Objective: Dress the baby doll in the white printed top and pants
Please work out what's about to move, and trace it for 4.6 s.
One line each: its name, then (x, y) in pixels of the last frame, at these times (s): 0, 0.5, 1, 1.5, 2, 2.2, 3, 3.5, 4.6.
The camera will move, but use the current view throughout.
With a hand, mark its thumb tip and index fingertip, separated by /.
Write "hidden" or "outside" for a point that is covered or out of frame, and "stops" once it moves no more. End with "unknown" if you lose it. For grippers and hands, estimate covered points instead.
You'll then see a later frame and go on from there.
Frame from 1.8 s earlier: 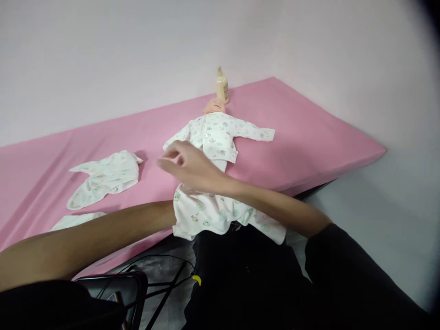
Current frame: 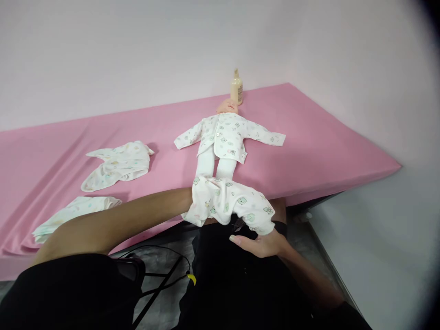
white printed baby pants: hidden (224, 205) (226, 200) (228, 216) (225, 217) (224, 220) (231, 209) (241, 197) (246, 194)
right hand: (241, 239)/(237, 201) (239, 196)/(227, 184) (252, 194)/(240, 184) (235, 202)/(225, 193) (232, 206)/(229, 197) (234, 206)/(232, 200) (251, 198)/(246, 187) (254, 181)/(255, 173) (263, 173)/(253, 170)

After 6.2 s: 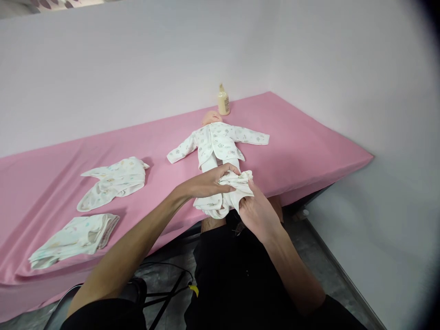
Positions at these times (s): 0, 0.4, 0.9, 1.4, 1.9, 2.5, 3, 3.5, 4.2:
white printed baby pants: (228, 196) (227, 194) (224, 191) (225, 195) (226, 188) (221, 187) (220, 182) stops
left hand: (235, 189)/(240, 176) (232, 183)/(237, 173) (232, 175)/(234, 168) (231, 183)/(235, 169) (217, 188)/(214, 174) (203, 197)/(203, 199) (196, 182)/(197, 177) (201, 188)/(204, 181) (191, 162)/(189, 167)
right hand: (243, 183)/(233, 177) (238, 197)/(227, 181) (243, 192)/(238, 184) (252, 190)/(250, 186) (250, 194)/(252, 187) (239, 196)/(245, 181) (243, 173)/(236, 168) (241, 163)/(239, 166) (239, 164)/(236, 165)

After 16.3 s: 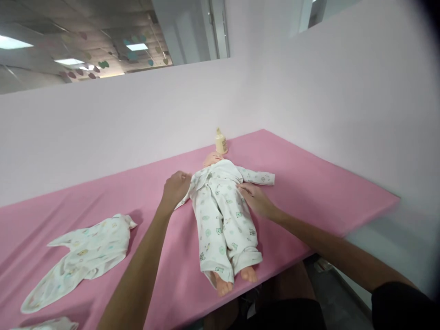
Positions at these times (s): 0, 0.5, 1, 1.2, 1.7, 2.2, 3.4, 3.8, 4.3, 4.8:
white printed baby pants: (223, 224) (231, 221) (235, 223) (236, 224) (234, 223) (236, 224) (228, 242) stops
white printed baby top: (221, 171) (221, 171) (221, 171) (221, 171) (221, 171) (221, 171) (223, 177) (221, 177) (221, 185) (221, 187)
left hand: (196, 175)/(194, 178) (231, 168)/(229, 167) (233, 178)/(233, 181) (237, 179)/(235, 179) (228, 166)/(230, 165) (232, 167)/(230, 162) (210, 178)/(208, 173) (198, 182)/(196, 184) (198, 210)/(198, 206) (195, 222)/(197, 217)
right hand: (240, 189)/(235, 192) (241, 169)/(237, 171) (237, 164)/(233, 168) (238, 164)/(232, 168) (237, 165)/(234, 168) (239, 165)/(234, 167) (256, 196)/(251, 197) (242, 179)/(239, 179) (253, 198)/(254, 200) (258, 203)/(263, 209)

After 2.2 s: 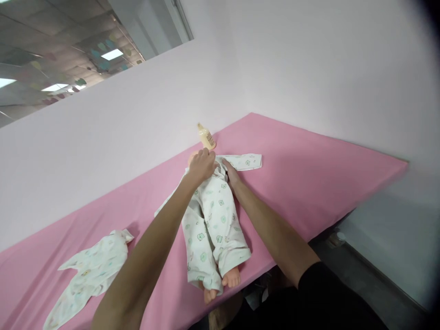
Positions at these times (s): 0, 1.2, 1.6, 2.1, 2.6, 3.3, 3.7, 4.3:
white printed baby pants: (214, 228) (206, 249) stops
white printed baby top: (210, 166) (206, 177) (202, 178) (202, 187) (203, 188) (196, 188) (194, 187) (192, 191)
left hand: (214, 164)/(212, 158) (190, 181)/(188, 175) (177, 188)/(177, 190) (181, 217)/(181, 213) (182, 229)/(185, 223) (185, 221)/(191, 216) (198, 218)/(195, 203) (181, 197)/(188, 189)
right hand: (221, 160)/(217, 163) (244, 190)/(240, 191) (223, 175)/(221, 176) (238, 193)/(240, 194) (245, 197)/(251, 202) (214, 201)/(216, 206) (207, 216)/(202, 205) (196, 186)/(201, 183)

